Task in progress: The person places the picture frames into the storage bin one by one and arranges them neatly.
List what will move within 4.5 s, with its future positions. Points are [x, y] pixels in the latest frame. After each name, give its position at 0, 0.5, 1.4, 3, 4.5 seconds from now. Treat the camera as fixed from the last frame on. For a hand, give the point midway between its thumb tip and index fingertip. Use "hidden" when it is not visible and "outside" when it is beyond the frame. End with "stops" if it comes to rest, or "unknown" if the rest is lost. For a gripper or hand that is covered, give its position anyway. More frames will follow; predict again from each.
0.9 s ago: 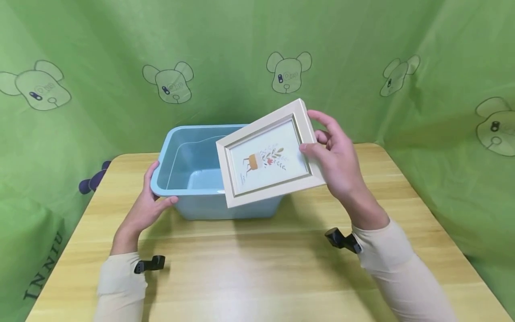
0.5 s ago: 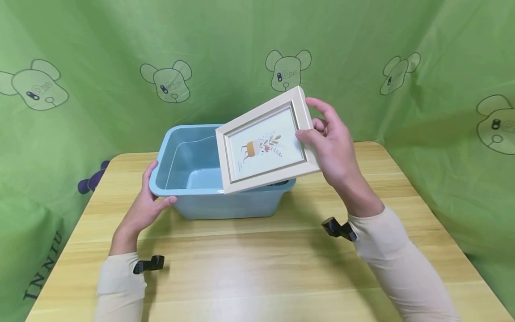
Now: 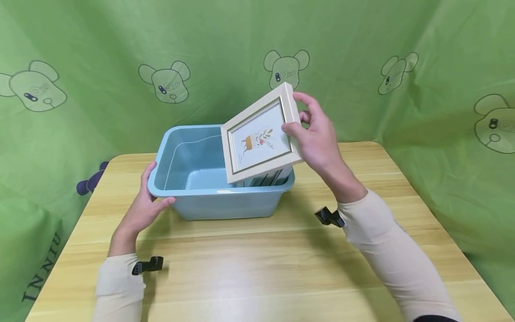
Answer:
cream picture frame with deer print: [261, 136] [259, 139] [253, 142] [247, 154] [241, 161]
right hand: [302, 110] [294, 110] [278, 112] [268, 124] [263, 131]

